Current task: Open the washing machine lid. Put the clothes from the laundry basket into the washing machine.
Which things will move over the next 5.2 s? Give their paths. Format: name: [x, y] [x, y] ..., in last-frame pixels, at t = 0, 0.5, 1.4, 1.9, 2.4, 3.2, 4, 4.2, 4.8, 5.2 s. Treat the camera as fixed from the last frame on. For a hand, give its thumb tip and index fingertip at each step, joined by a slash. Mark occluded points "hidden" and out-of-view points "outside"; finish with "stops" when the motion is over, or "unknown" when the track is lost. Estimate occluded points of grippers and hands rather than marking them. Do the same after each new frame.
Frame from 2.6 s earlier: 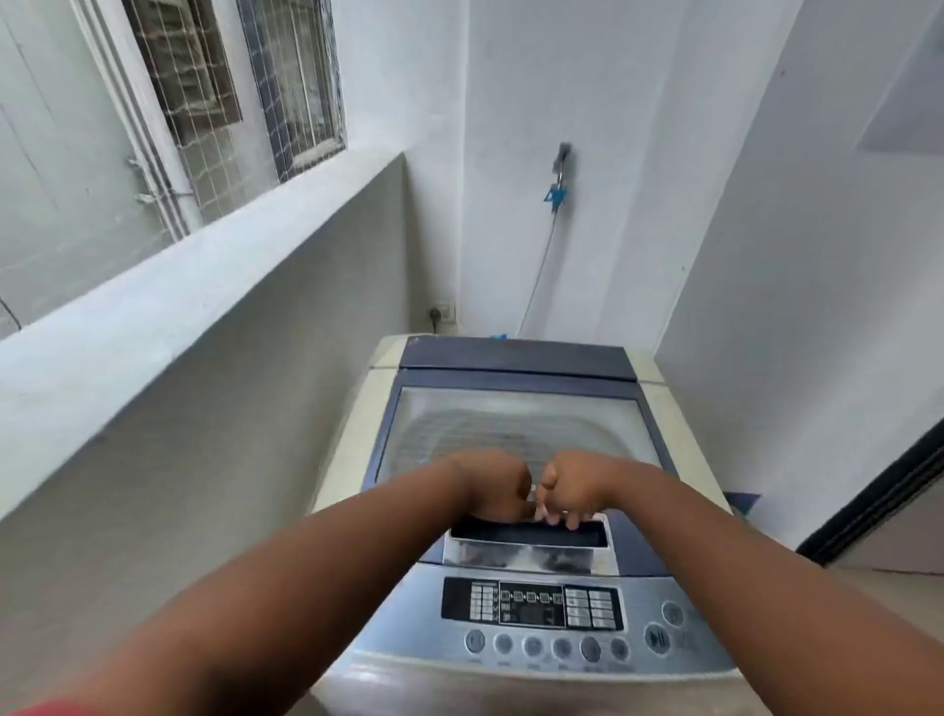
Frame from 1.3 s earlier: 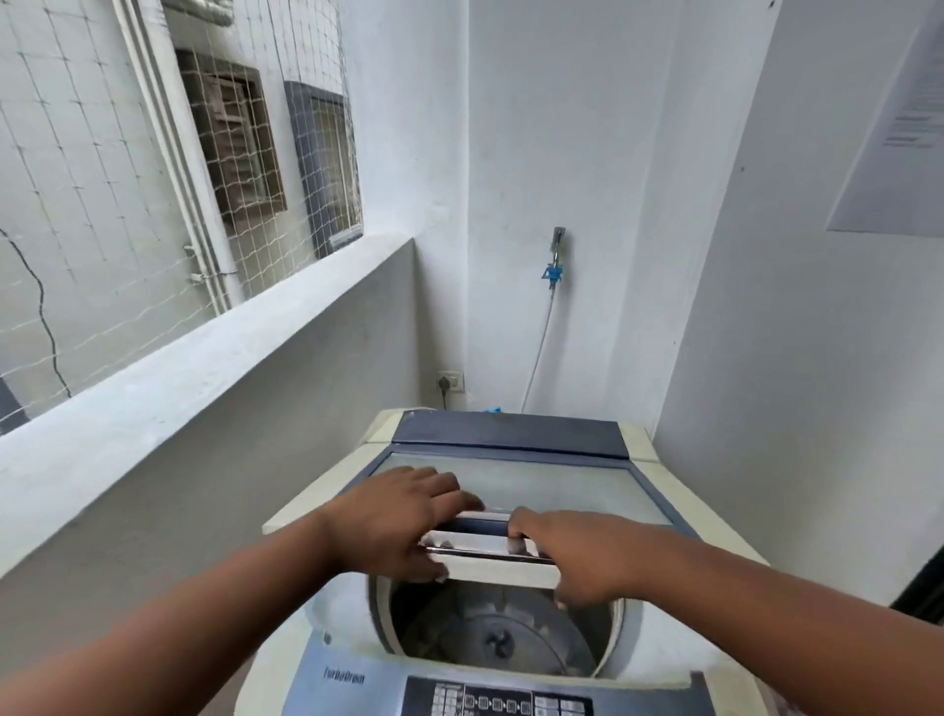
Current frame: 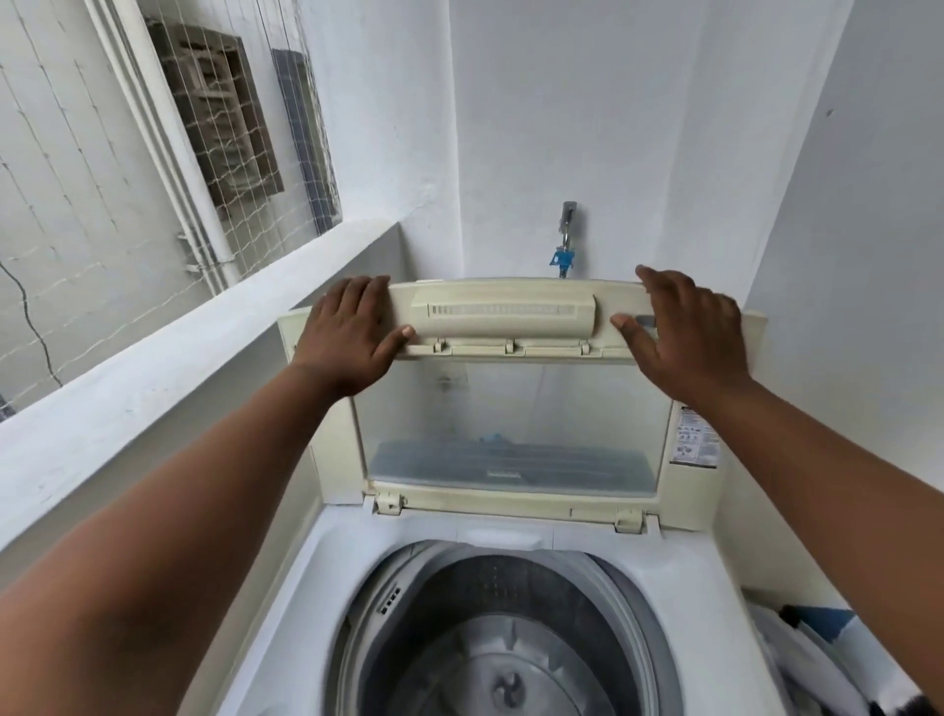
washing machine lid: [513, 402] [496, 422] [716, 434] stops
blue-grey garment: hidden hidden outside outside outside outside outside outside [898, 639] outside
left hand: [407, 326]/[378, 285] [398, 336]/[367, 276] [742, 559]/[684, 447] outside/[857, 572] [812, 687]/[764, 615] outside/[702, 672] outside outside/[751, 699] [896, 585]/[863, 568] outside
right hand: [620, 317]/[645, 270] [621, 335]/[658, 270] [870, 583]/[907, 490] outside [894, 701]/[881, 637] outside outside outside [943, 626]/[926, 588] outside

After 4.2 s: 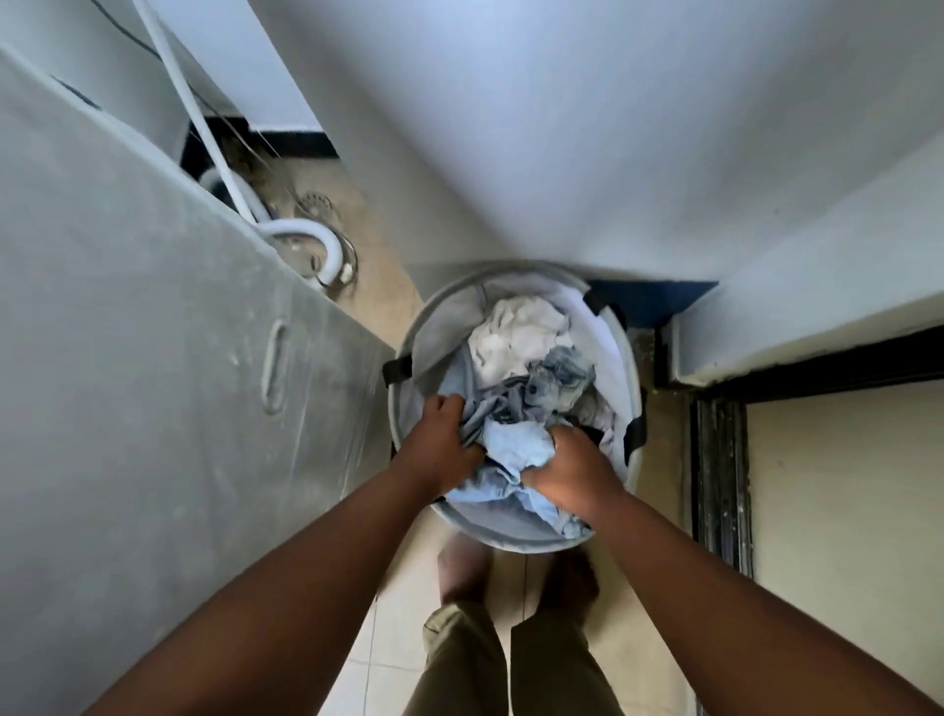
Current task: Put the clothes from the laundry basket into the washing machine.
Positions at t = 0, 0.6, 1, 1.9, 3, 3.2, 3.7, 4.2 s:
blue-grey garment: [516, 435] [536, 455] hidden hidden outside stops
white garment: [516, 335] [516, 335] [516, 335] [516, 335] [516, 335] [516, 335] [516, 335] [507, 361]
left hand: [476, 447]/[462, 418] [423, 369]/[400, 263] unknown
right hand: [518, 471]/[533, 456] [618, 518]/[660, 347] unknown

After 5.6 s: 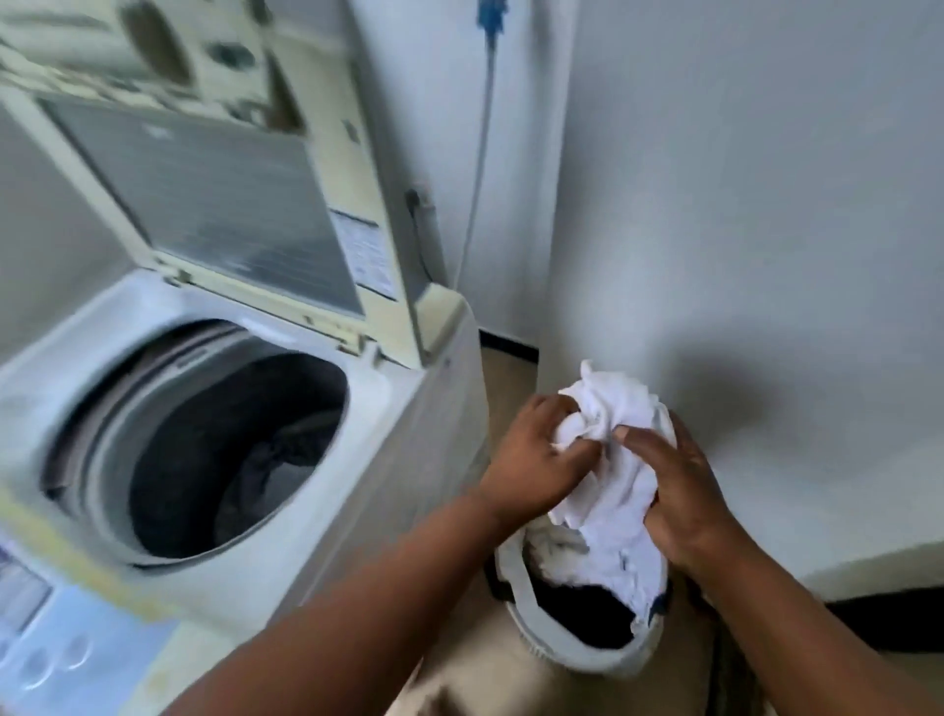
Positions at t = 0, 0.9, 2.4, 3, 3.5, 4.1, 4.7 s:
white garment: [612, 472] [109, 364] hidden [278, 485] stops
left hand: [594, 438]/[590, 429] [23, 335]/[41, 316] [379, 460]/[404, 332] [568, 512]/[540, 445] [564, 555]/[553, 506] [565, 572]/[564, 557] [574, 528]/[582, 515]
right hand: [615, 430]/[612, 403] [53, 339]/[76, 291] [461, 460]/[469, 428] [659, 546]/[652, 533] [603, 545]/[608, 526] [597, 558]/[615, 538] [632, 555]/[643, 545]

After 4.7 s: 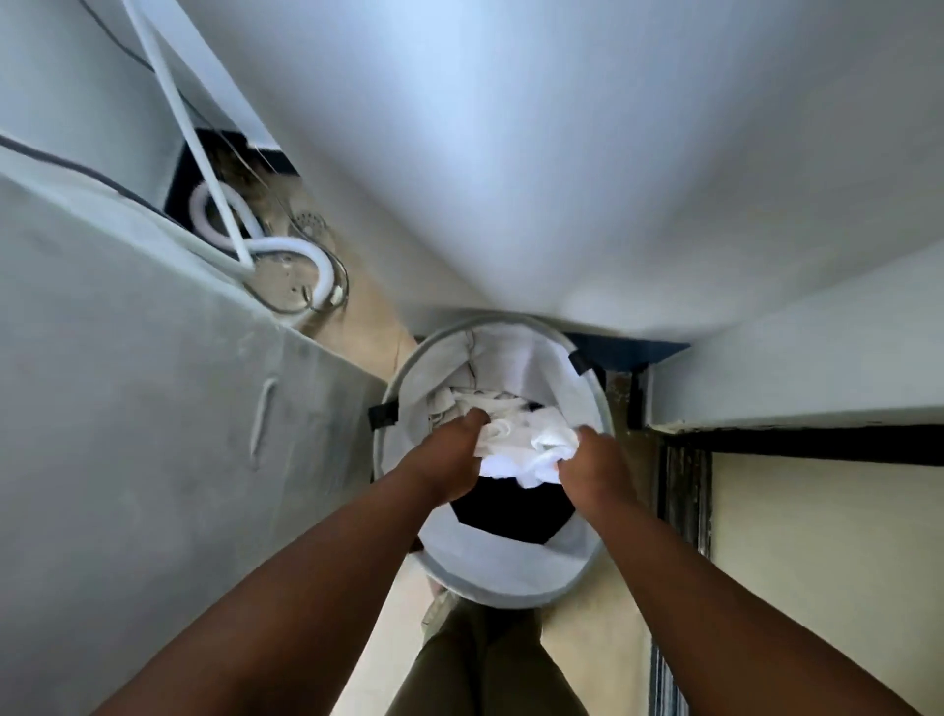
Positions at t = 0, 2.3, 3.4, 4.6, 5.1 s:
white garment: [524, 443] outside outside stops
left hand: [473, 452]/[484, 425] outside outside/[325, 497] [492, 467]/[496, 476] [501, 497]/[501, 504]
right hand: [561, 458]/[574, 434] outside outside/[609, 640] unknown

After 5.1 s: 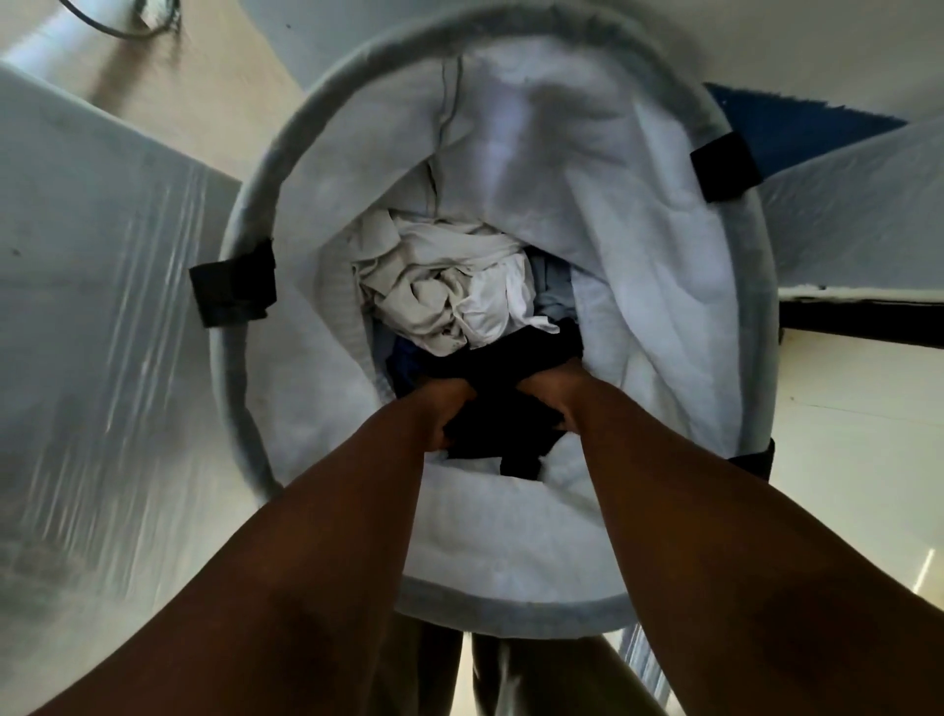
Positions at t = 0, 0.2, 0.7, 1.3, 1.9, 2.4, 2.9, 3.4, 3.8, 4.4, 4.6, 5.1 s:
black garment: [501, 406] [504, 409] [522, 454] hidden hidden hidden hidden hidden hidden hidden hidden hidden
left hand: [476, 397]/[475, 403] [485, 395]/[482, 409] [482, 420]/[471, 425] unknown

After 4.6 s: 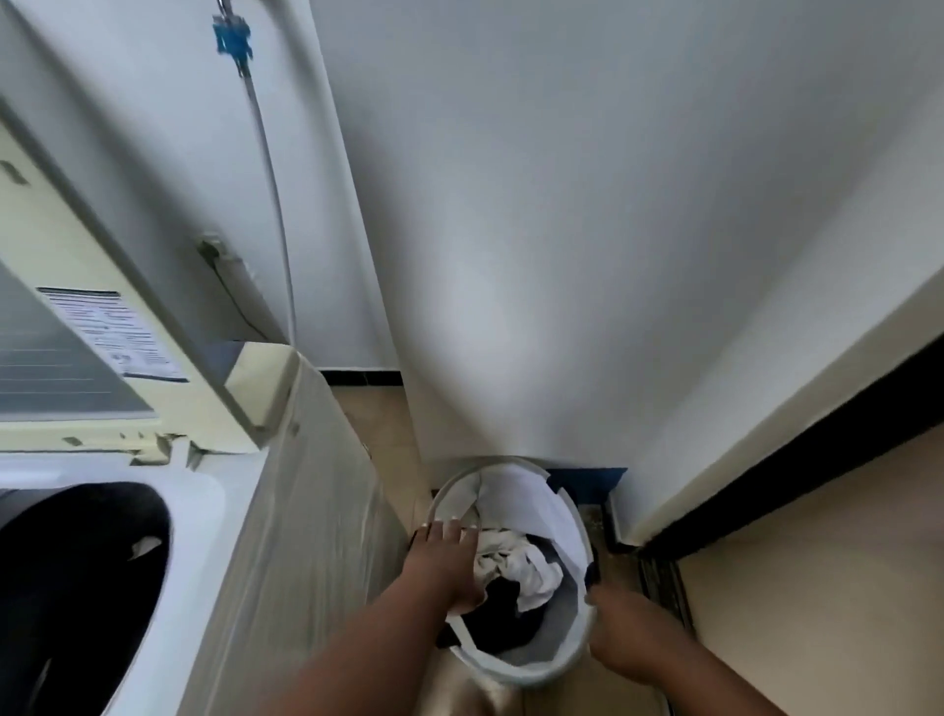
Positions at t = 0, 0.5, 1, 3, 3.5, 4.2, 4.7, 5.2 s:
white garment: [516, 564] [516, 564] [495, 554] outside hidden outside outside hidden
left hand: [486, 584]/[471, 514] [492, 586]/[475, 550] [490, 577]/[483, 542] [129, 448]/[217, 391] unknown
right hand: [597, 622]/[584, 621] [525, 567]/[526, 564] [510, 572]/[543, 553] [177, 703]/[300, 398] unknown

